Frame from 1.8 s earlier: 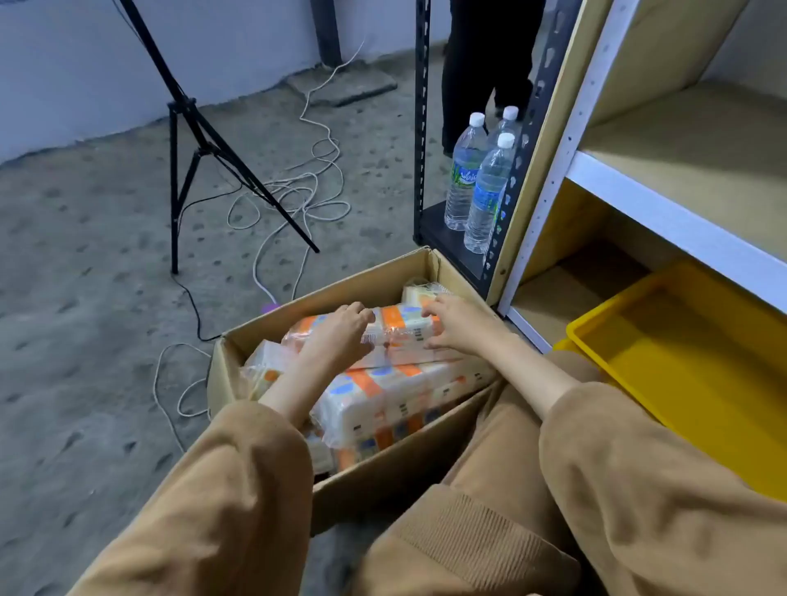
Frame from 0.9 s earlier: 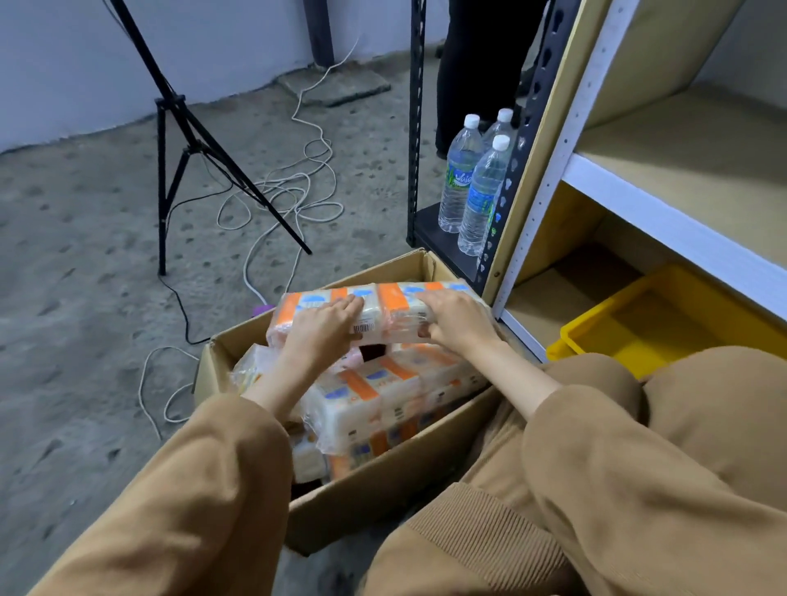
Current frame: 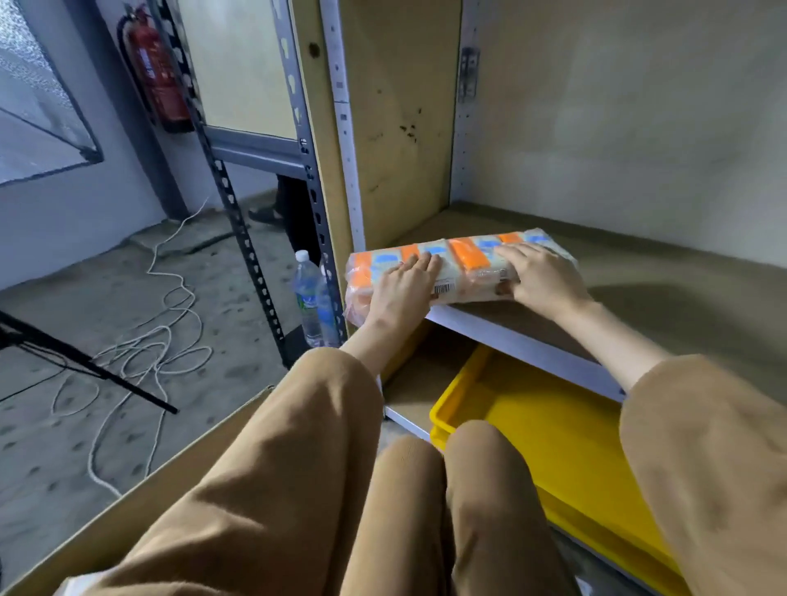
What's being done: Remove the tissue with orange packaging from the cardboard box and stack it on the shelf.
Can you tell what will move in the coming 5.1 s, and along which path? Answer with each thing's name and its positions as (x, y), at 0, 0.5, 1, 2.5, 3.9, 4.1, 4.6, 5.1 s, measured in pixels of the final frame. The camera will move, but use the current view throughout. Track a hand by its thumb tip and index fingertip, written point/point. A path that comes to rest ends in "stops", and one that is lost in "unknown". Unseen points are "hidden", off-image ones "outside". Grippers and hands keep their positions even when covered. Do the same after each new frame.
orange tissue pack: (457, 269) (486, 267) (459, 235) (443, 222) stops
orange and white tissue pack: hidden hidden hidden hidden (256, 548) (249, 538) (308, 348) (501, 279)
left hand: (432, 286)/(436, 245) (477, 289)/(473, 240) (455, 257)/(439, 225) (413, 306)/(408, 294) (272, 550)/(258, 520) (258, 538)/(244, 507) (299, 361)/(292, 318) (484, 335)/(483, 303)
right hand: (511, 280)/(499, 241) (535, 278)/(525, 236) (491, 288)/(503, 261) (436, 319)/(436, 313) (310, 519)/(298, 500) (296, 507)/(290, 492) (364, 339)/(352, 313) (556, 288)/(544, 255)

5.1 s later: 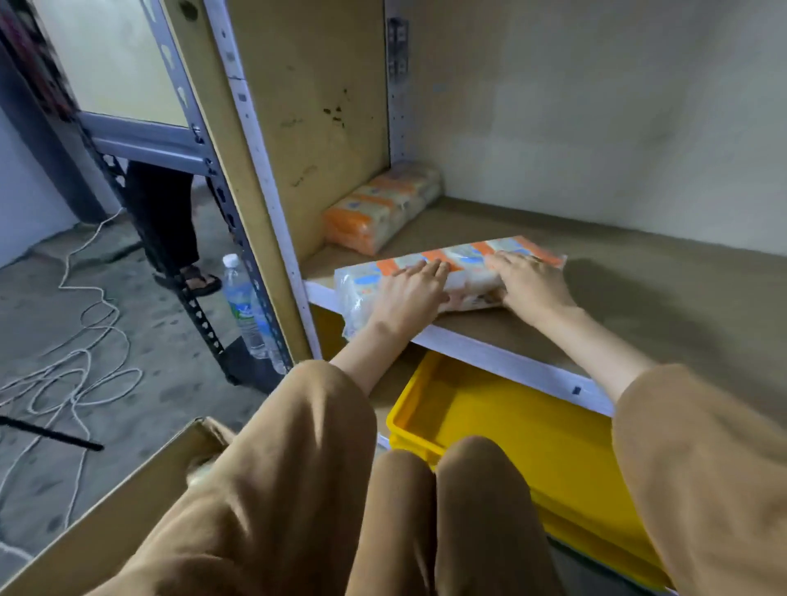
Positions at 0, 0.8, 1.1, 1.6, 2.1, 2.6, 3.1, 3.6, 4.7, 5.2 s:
orange and white tissue pack: (445, 278) (448, 249) (436, 226) (380, 140) (379, 173) (381, 171) (373, 179) stops
left hand: (430, 344)/(427, 307) (442, 272)/(440, 236) (417, 230)/(422, 201) (371, 142)/(365, 122) (394, 193)/(376, 163) (394, 189)/(380, 175) (266, 397)/(268, 372) outside (131, 584)/(142, 564) outside/(170, 574)
right hand: (503, 284)/(488, 249) (499, 295)/(490, 260) (454, 302)/(459, 282) (420, 266)/(432, 259) (420, 269)/(430, 260) (424, 269)/(430, 269) (299, 394)/(301, 378) (210, 581)/(207, 556) outside/(196, 539) outside/(215, 548)

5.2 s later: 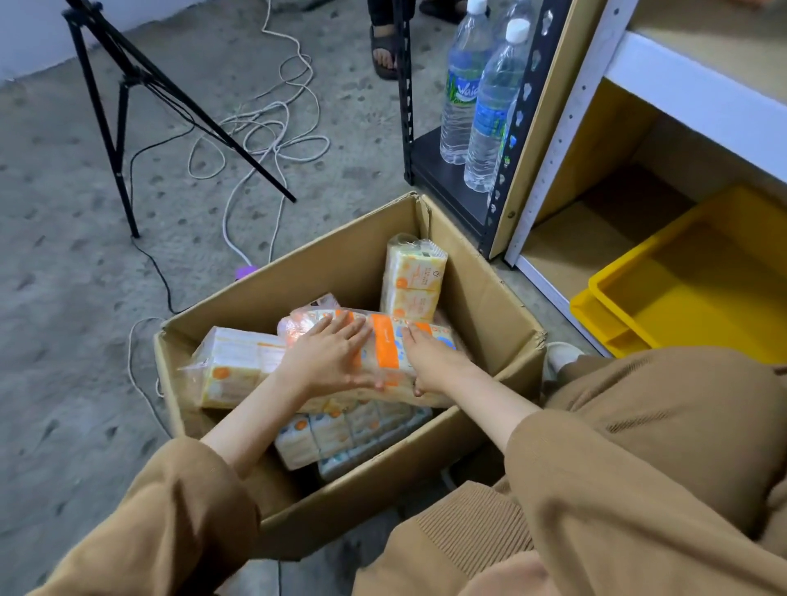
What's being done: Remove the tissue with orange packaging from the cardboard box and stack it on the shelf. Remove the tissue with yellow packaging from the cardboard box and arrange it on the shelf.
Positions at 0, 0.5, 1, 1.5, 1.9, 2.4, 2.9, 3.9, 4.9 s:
orange tissue pack: (371, 353) (371, 347) (416, 192) outside outside outside outside outside outside
left hand: (393, 389)/(369, 321) (367, 372)/(371, 319) (451, 240)/(444, 127) outside outside outside outside outside (334, 372)/(335, 345)
right hand: (413, 386)/(404, 319) (398, 377)/(400, 335) (506, 234)/(494, 174) outside outside outside outside outside (430, 310)/(431, 285)

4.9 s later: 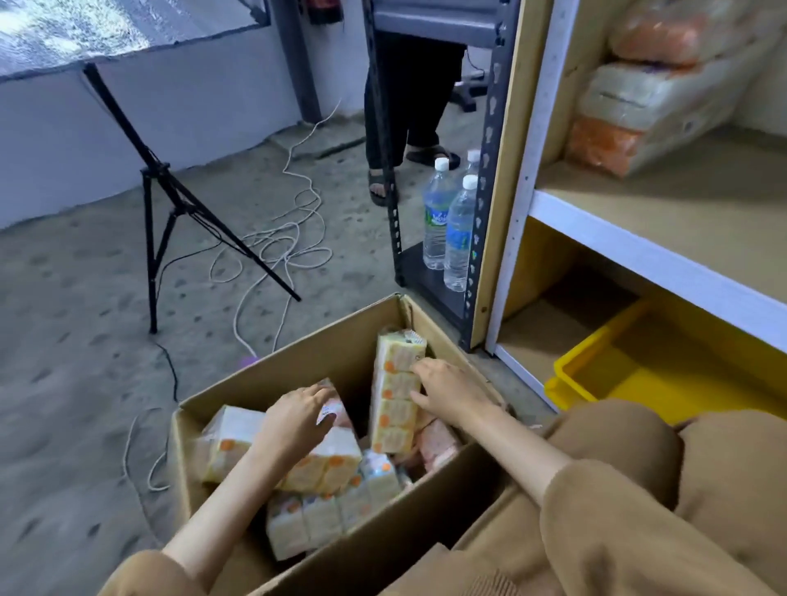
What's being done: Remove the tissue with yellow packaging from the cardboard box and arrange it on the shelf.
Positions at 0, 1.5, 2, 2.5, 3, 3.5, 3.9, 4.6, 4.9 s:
yellow tissue pack: (277, 451) (287, 442) (276, 438) (248, 387) (332, 301) (692, 195) outside outside outside
yellow tissue pack: (397, 391) (400, 378) (417, 383) (432, 373) (594, 326) outside outside outside outside
left hand: (328, 444)/(331, 419) (301, 471)/(302, 417) (297, 452)/(292, 416) (271, 385)/(261, 375) (361, 305)/(336, 289) (723, 207)/(716, 152) outside outside outside
right hand: (410, 385)/(412, 366) (383, 389)/(370, 384) (390, 400)/(389, 379) (413, 361)/(451, 331) (553, 298)/(595, 286) outside outside outside outside

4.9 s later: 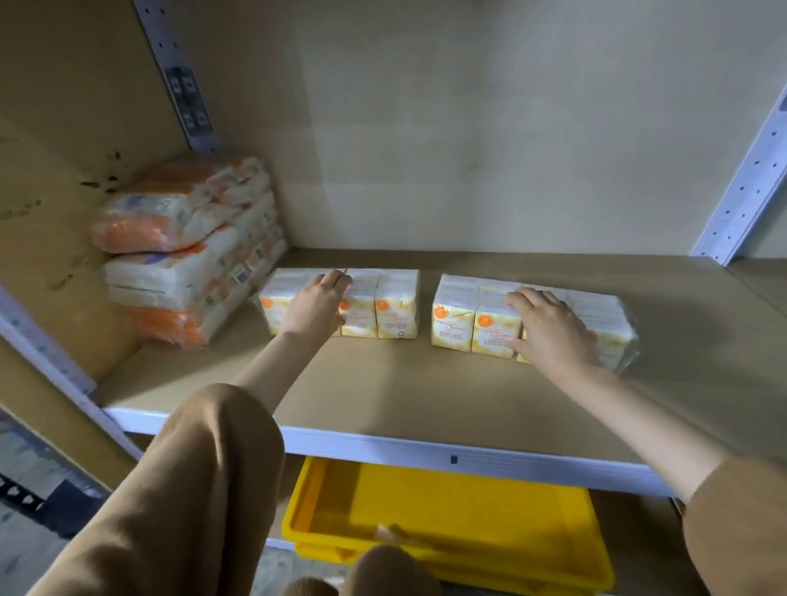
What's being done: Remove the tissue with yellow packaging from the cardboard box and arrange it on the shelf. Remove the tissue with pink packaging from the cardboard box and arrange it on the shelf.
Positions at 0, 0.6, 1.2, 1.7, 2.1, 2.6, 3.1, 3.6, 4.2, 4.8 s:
yellow tissue pack: (339, 302) (332, 249) (330, 244) (331, 244) (325, 245) stops
yellow tissue pack: (532, 322) (458, 247) (448, 241) (431, 239) (423, 268) stops
left hand: (337, 316)/(345, 279) (326, 258)/(334, 228) (330, 254)/(335, 221) (314, 255)/(316, 237) (191, 404)/(197, 384) outside outside outside outside outside
right hand: (512, 333)/(506, 290) (458, 261)/(452, 230) (445, 255)/(441, 222) (421, 266)/(420, 250) (273, 398)/(267, 379) outside outside outside outside outside

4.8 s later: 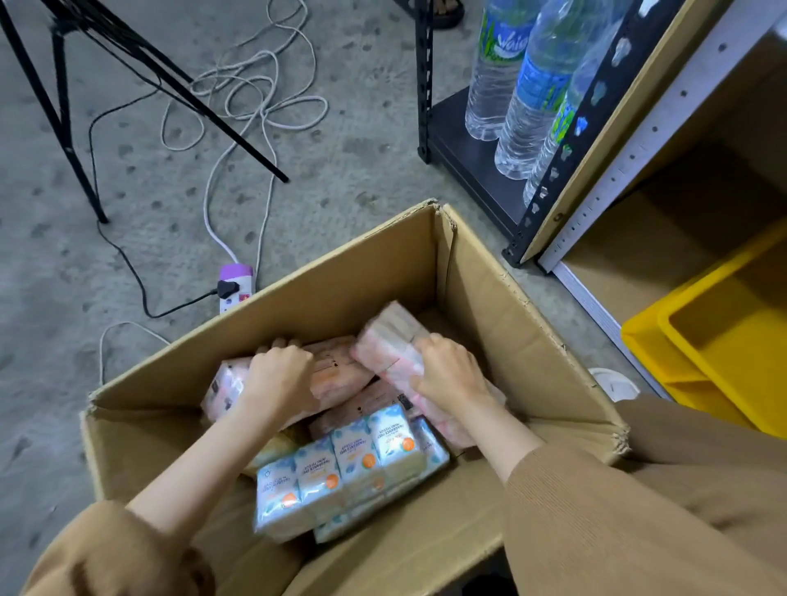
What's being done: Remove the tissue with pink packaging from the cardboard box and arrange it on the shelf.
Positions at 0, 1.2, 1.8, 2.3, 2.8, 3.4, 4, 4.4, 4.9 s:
pink tissue pack: (289, 382) (287, 395) (241, 431) (240, 339) hidden outside outside hidden hidden
pink tissue pack: (424, 375) (433, 392) (439, 402) outside hidden hidden hidden hidden hidden
left hand: (313, 394)/(302, 359) (330, 415)/(311, 369) (271, 455)/(256, 433) (277, 425)/(258, 343) unknown
right hand: (420, 368)/(418, 342) (418, 401)/(428, 349) (421, 397)/(419, 349) outside unknown

